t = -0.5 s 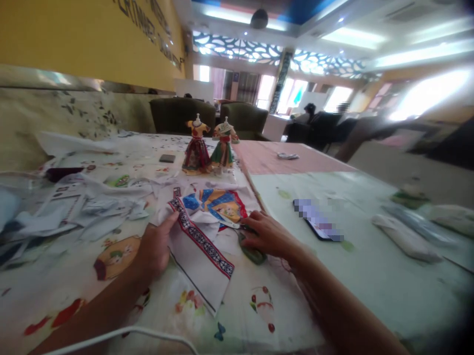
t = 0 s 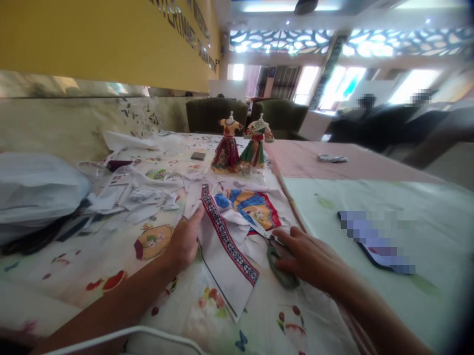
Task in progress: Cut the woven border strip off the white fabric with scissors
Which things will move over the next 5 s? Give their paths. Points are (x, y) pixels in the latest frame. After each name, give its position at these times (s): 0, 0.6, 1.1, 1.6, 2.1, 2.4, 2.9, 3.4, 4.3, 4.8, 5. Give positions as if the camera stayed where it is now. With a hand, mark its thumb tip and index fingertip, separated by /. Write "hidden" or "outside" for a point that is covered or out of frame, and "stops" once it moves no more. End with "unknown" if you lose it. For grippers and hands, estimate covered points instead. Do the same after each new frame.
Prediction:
green-handled scissors: (274, 248) (278, 243) (294, 237) (270, 242) (262, 259) (259, 258) (258, 263) (256, 264) (254, 266) stops
left hand: (206, 205)/(207, 202) (201, 205)/(206, 202) (223, 218)/(218, 208) (223, 217)/(216, 201) (226, 219)/(216, 195) (228, 223)/(219, 198) (234, 229)/(224, 202) stops
right hand: (280, 260)/(269, 234) (285, 252)/(275, 234) (286, 244)/(278, 234) (266, 260)/(263, 245) (258, 270)/(254, 264) (254, 268)/(251, 263) (249, 274)/(244, 265) (250, 277)/(244, 267) (247, 279)/(243, 264) stops

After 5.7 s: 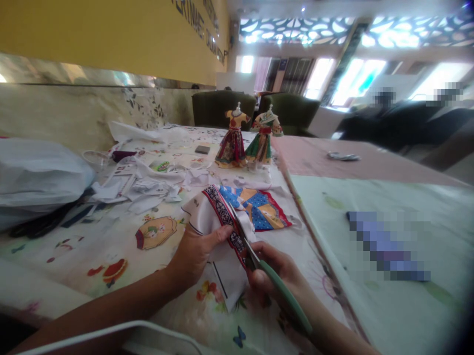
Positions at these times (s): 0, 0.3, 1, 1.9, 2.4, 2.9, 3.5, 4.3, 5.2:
left hand: (236, 225)/(227, 199) (235, 224)/(226, 200) (235, 224)/(227, 200) (239, 227)/(231, 200) (239, 226)/(231, 199) (238, 226)/(231, 201) (238, 228)/(231, 202) (238, 231)/(235, 205) (238, 230)/(234, 205)

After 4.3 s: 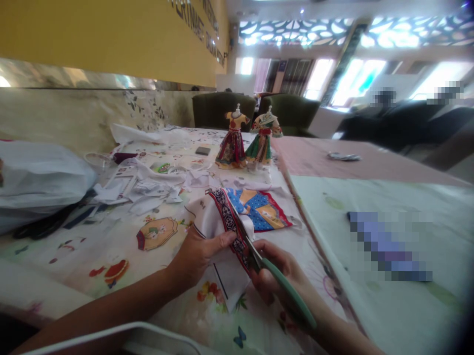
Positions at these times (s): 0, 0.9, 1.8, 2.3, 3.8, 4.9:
left hand: (238, 231)/(234, 206) (238, 230)/(234, 206) (241, 233)/(239, 222) (232, 220)/(225, 195) (235, 223)/(226, 199) (235, 226)/(227, 198)

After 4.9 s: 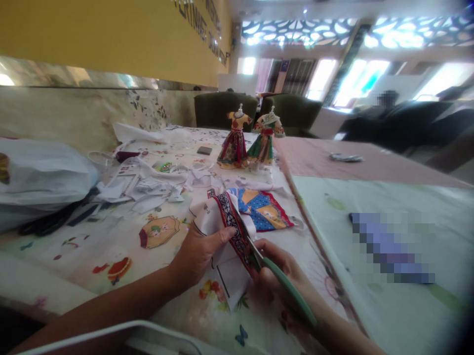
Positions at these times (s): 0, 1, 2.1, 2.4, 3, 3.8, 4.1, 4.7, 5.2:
left hand: (238, 225)/(230, 198) (238, 225)/(232, 200) (240, 228)/(235, 201) (227, 214)/(230, 202) (233, 218)/(232, 213) (238, 224)/(236, 204) (238, 223)/(238, 212) (236, 223)/(233, 201) (238, 225)/(236, 203)

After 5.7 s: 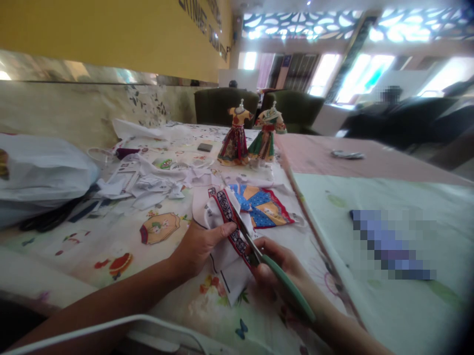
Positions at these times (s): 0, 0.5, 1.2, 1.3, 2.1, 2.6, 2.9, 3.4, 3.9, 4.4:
left hand: (239, 221)/(237, 198) (239, 222)/(237, 199) (239, 224)/(238, 203) (239, 224)/(238, 202) (240, 226)/(241, 208) (241, 225)/(241, 206) (237, 219)/(237, 204) (241, 222)/(237, 204) (240, 222)/(238, 206) (240, 222)/(238, 213)

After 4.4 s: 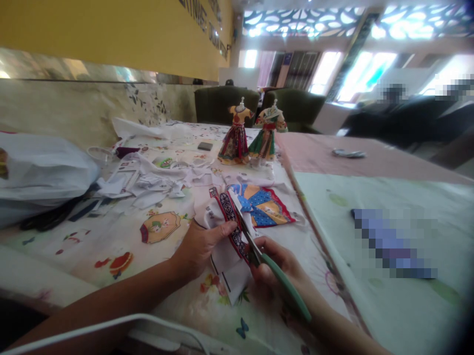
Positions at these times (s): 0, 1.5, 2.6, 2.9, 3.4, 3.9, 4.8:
left hand: (240, 221)/(239, 212) (242, 223)/(240, 212) (216, 196)/(223, 201) (220, 198)/(223, 196) (238, 216)/(232, 194) (240, 219)/(234, 198) (240, 220)/(234, 200)

